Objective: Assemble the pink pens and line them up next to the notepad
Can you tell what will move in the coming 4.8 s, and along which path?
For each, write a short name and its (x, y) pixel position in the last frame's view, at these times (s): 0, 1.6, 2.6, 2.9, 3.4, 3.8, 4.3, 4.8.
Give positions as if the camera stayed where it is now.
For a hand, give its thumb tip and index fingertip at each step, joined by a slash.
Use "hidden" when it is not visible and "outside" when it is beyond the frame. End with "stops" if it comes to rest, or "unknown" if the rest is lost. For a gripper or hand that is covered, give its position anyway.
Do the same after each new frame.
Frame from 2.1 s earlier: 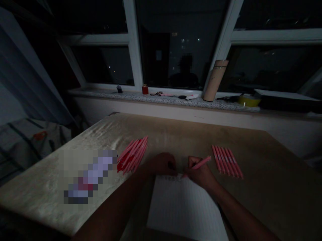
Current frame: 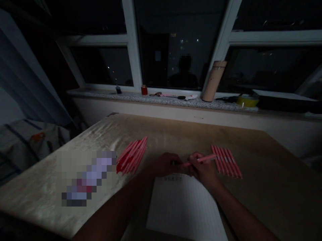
pink pen: (199, 160) (181, 151) (234, 155) (238, 161) stops
left hand: (184, 168)/(183, 168) (171, 145)/(170, 151) (181, 158)/(180, 161) (182, 160)/(180, 163) (183, 163)/(181, 165) (183, 164)/(181, 165) (183, 166)/(181, 166) (182, 167)/(181, 166)
right hand: (193, 155)/(191, 162) (195, 155)/(189, 154) (230, 152)/(232, 156) (237, 159)/(238, 161) (237, 160)/(238, 163) (235, 160)/(238, 164) (235, 160)/(237, 162) (226, 151)/(228, 156)

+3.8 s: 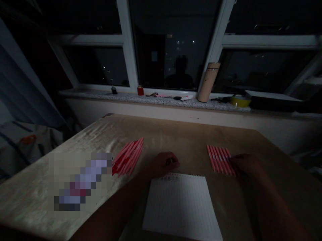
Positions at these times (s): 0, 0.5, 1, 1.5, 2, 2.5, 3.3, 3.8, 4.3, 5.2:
pink pen: hidden hidden hidden hidden hidden hidden hidden hidden (142, 142) (172, 150)
left hand: (179, 164)/(177, 166) (179, 166)/(177, 166) (178, 168)/(177, 166) (174, 169)/(173, 167) (176, 173)/(171, 175) (173, 168)/(169, 169) (164, 157)/(161, 159) (143, 141)/(139, 145) (143, 143)/(140, 144) (170, 150)/(169, 148)
right hand: (230, 159)/(232, 163) (229, 159)/(231, 161) (220, 150)/(223, 155) (188, 161)/(189, 164) (178, 168)/(184, 176) (179, 165)/(186, 174) (181, 163)/(184, 168) (182, 161)/(183, 167) (182, 161)/(183, 168) (186, 156)/(185, 158)

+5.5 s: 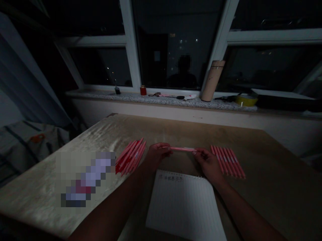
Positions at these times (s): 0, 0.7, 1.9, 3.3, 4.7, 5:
right hand: (194, 153)/(194, 152) (197, 151)/(196, 153) (205, 149)/(201, 146) stops

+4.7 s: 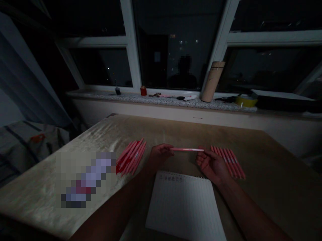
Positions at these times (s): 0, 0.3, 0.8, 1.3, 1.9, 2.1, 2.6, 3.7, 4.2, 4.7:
pink pen: (185, 150) (185, 150) (186, 150) (186, 154) (186, 156) stops
left hand: (174, 152)/(173, 149) (174, 153)/(173, 149) (174, 152)/(173, 149) (175, 155)/(176, 152) (176, 155)/(173, 161) (176, 154)/(172, 162) (173, 151)/(170, 162) stops
right hand: (204, 152)/(201, 148) (204, 152)/(202, 148) (206, 151)/(203, 149) (197, 151)/(198, 157) (195, 154)/(195, 157) (194, 155)/(195, 156) (193, 156)/(193, 157) stops

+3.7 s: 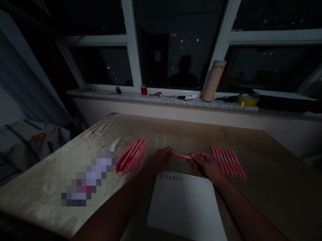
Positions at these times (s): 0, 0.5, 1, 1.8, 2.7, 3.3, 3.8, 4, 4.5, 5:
left hand: (174, 151)/(170, 159) (173, 150)/(169, 161) (173, 150)/(169, 159) (173, 149)/(171, 161) (172, 149)/(170, 160) (172, 149)/(170, 160) (172, 148)/(169, 161) (172, 149)/(170, 158) (171, 147)/(168, 161) (169, 146)/(166, 159)

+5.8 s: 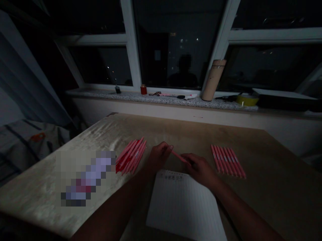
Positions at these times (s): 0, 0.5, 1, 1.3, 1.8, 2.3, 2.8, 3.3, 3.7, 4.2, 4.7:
pink pen: (178, 155) (176, 153) (173, 151) (171, 149) (167, 145) (170, 147) (170, 149) stops
left hand: (172, 148)/(169, 154) (171, 146)/(169, 150) (167, 144)/(166, 148) (165, 142)/(164, 147) (162, 139)/(162, 145) (169, 147)/(169, 148) (167, 149)/(169, 148) (168, 149)/(169, 147) (175, 154)/(175, 149) (174, 154)/(176, 152) (169, 152)/(169, 153)
right hand: (187, 164)/(180, 158) (187, 164)/(179, 156) (188, 163)/(180, 157) (189, 163)/(181, 157) (189, 162)/(182, 156) (190, 161)/(183, 155) (192, 162)/(184, 155) (191, 161)/(183, 155) (191, 162)/(183, 155) (192, 163)/(183, 156) (194, 162)/(186, 155)

